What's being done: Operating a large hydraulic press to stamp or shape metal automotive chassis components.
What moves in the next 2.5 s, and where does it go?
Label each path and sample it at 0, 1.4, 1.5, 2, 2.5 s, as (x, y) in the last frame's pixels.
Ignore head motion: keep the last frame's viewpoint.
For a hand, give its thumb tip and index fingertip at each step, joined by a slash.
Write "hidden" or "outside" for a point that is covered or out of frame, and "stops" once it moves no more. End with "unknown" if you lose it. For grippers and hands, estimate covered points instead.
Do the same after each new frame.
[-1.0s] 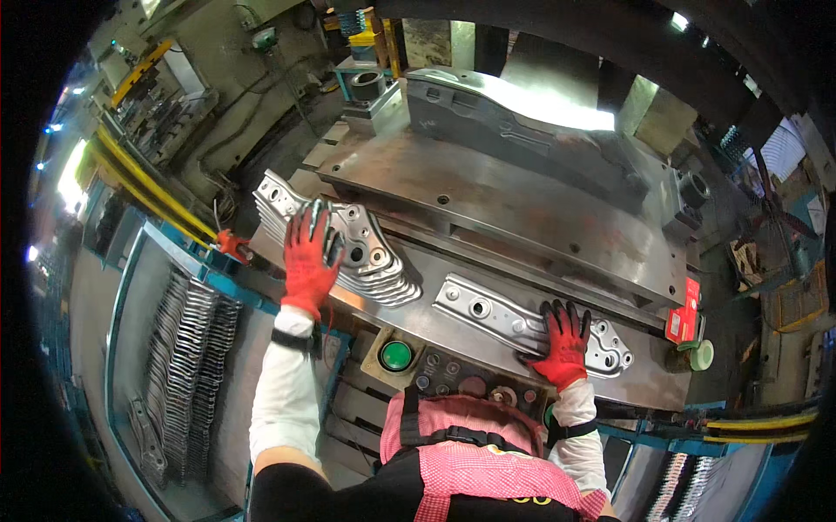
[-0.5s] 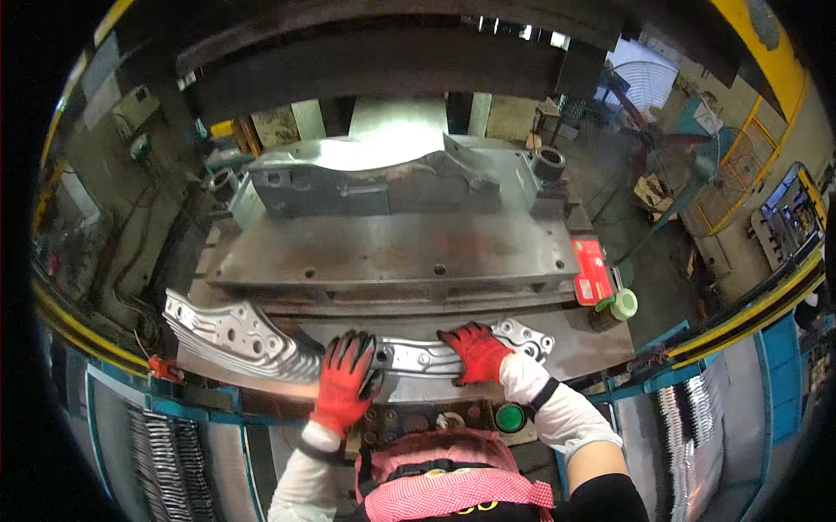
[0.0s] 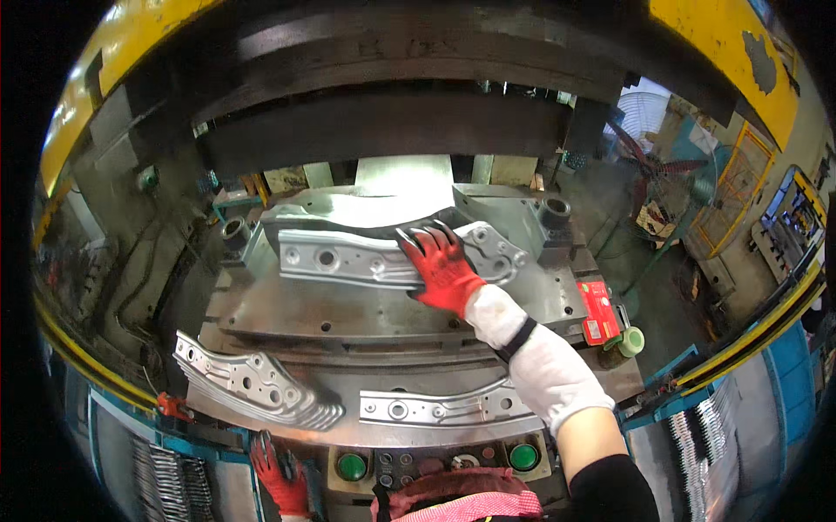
stamped silver metal chassis bracket: (402, 260) (391, 241) stops
left hand: (295, 460)/(266, 438) (334, 481)/(313, 470) (340, 473)/(321, 464) (356, 468)/(328, 454) (362, 470)/(326, 450)
right hand: (417, 297)/(404, 240) (415, 269)/(401, 213) (420, 290)/(415, 233) (574, 431)/(594, 424) (528, 458)/(548, 439)

